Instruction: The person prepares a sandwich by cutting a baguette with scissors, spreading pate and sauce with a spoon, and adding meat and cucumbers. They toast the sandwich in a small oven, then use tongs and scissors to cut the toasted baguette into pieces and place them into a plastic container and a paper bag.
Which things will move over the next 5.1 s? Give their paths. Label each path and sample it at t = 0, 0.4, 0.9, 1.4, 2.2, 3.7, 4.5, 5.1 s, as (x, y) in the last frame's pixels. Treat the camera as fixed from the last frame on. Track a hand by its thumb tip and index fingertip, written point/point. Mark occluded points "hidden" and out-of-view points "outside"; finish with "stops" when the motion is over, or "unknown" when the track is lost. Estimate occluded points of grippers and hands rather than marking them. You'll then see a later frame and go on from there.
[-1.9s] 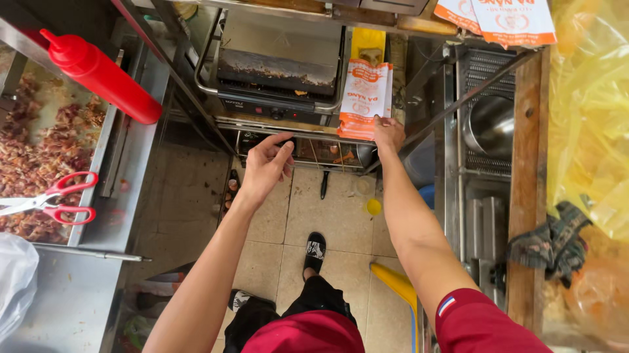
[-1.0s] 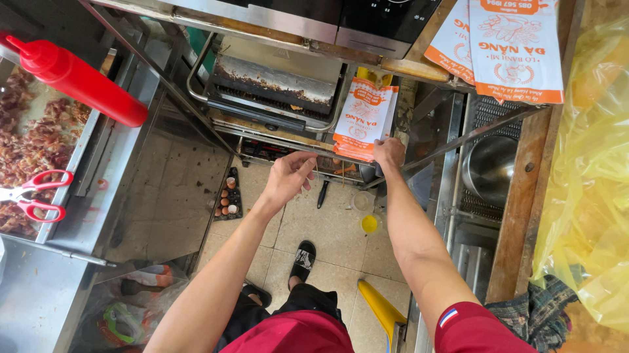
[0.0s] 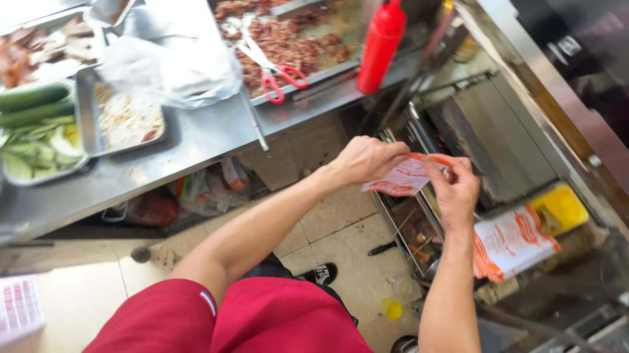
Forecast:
white and orange paper bag: (408, 176) (213, 172) (29, 213) (28, 201) (389, 171) (443, 122) (318, 18) (255, 43)
metal tongs: hidden hidden outside (8, 116) (449, 160) (452, 219) (400, 199) (324, 161)
toasted baguette sandwich: hidden hidden hidden hidden hidden (459, 181) (381, 131) (295, 116)
sandwich press lid with black handle: (486, 147) (486, 147) (486, 147) (486, 147) (486, 147) (491, 135) (499, 154) (499, 154)
left hand: (403, 159)/(402, 155) (210, 123)/(219, 139) (22, 217)/(32, 222) (50, 198)/(59, 196) (393, 165)/(396, 150) (441, 115)/(437, 111) (303, 41)/(296, 44) (279, 78)/(271, 86)
right hand: (432, 161)/(434, 159) (233, 125)/(242, 124) (4, 159)/(6, 149) (43, 123)/(58, 121) (453, 193)/(441, 190) (451, 243)/(447, 239) (417, 232)/(408, 216) (339, 184)/(342, 175)

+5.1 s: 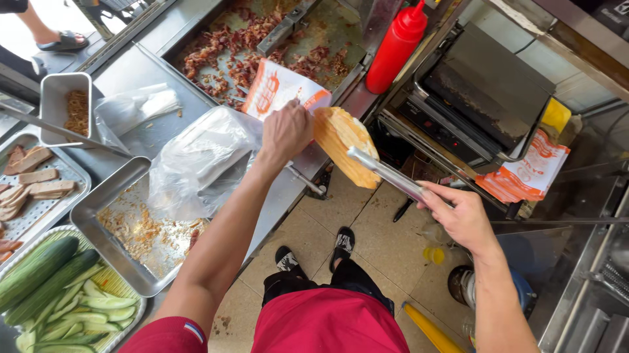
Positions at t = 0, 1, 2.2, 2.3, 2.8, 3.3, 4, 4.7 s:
white and orange paper bag: (283, 95) (219, 120) (227, 160) (228, 141) stops
white and orange paper bag: (533, 165) (533, 165) (533, 165) (533, 165) (533, 165) (576, 146) (579, 137) (385, 148)
metal tongs: (395, 177) (335, 89) (326, 86) stops
toasted baguette sandwich: (346, 146) (247, 127) (236, 175) (219, 159) hidden hidden hidden hidden
clear plastic carrier bag: (204, 162) (204, 162) (200, 167) (208, 164) (226, 150) stops
left hand: (307, 113)/(299, 123) (209, 128)/(207, 129) (153, 176)/(151, 172) (169, 171)/(167, 166) (221, 117)/(208, 114) (513, 126)/(511, 129) (576, 174)/(579, 141) (371, 108)/(364, 130)
right hand: (425, 195)/(419, 183) (359, 104)/(360, 91) (262, 151)/(256, 147) (251, 143)/(249, 132) (337, 128)/(331, 125) (568, 166)/(572, 173) (573, 164)/(591, 150) (406, 126)/(410, 122)

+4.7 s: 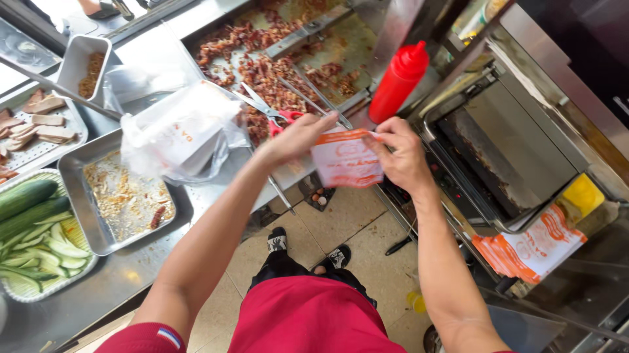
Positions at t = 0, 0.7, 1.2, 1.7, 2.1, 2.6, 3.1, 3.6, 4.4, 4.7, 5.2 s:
white and orange paper bag: (347, 159) (315, 163) (402, 161) (424, 145) (428, 139) (484, 89) (507, 66) (490, 81) (414, 144) (348, 75) (244, 56)
metal tongs: (316, 98) (325, 92) (416, 185) (451, 182) (453, 179) (478, 142) (483, 119) (485, 152) (473, 211) (418, 173) (322, 165)
toasted baguette sandwich: hidden hidden hidden hidden hidden (512, 92) (527, 82) (528, 111) (474, 154) (384, 121) (246, 139)
sandwich press lid with black handle: (501, 152) (501, 152) (501, 152) (501, 152) (500, 116) (548, 101) (564, 103) (554, 106) (501, 128) stops
left hand: (338, 117)/(333, 138) (300, 159)/(294, 155) (392, 150)/(390, 147) (417, 138)/(414, 133) (426, 121)/(429, 118) (484, 74)/(477, 67) (515, 57)/(506, 52) (491, 75)/(486, 69) (429, 132)/(419, 129) (341, 77)/(345, 75) (245, 93)/(237, 92)
right hand: (364, 140)/(371, 138) (332, 115)/(345, 104) (412, 191)/(407, 193) (461, 156)/(451, 145) (451, 173)/(442, 171) (474, 155)/(469, 153) (475, 129)/(471, 130) (483, 166)/(482, 164) (493, 243)/(486, 228) (448, 205)/(439, 187) (351, 180)/(347, 164)

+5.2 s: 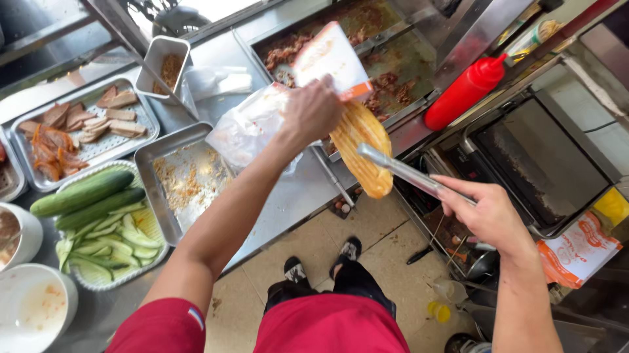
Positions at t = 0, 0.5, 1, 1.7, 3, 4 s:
white and orange paper bag: (331, 64) (328, 75) (264, 91) (311, 142) (273, 103) (256, 112)
metal tongs: (411, 176) (380, 125) (368, 99) stops
toasted baguette sandwich: (362, 145) (345, 115) (302, 101) (353, 176) hidden hidden
clear plastic carrier bag: (254, 129) (254, 129) (254, 129) (255, 122) (267, 116) (255, 115)
left hand: (333, 99)/(323, 98) (313, 67)/(276, 55) (265, 92)/(259, 92) (254, 131)/(212, 113) (235, 121)/(232, 114) (212, 69)/(175, 32)
right hand: (445, 194)/(437, 178) (392, 133)/(384, 124) (390, 111)/(388, 104) (343, 132)/(326, 131) (256, 121)/(256, 111) (292, 64)/(283, 63)

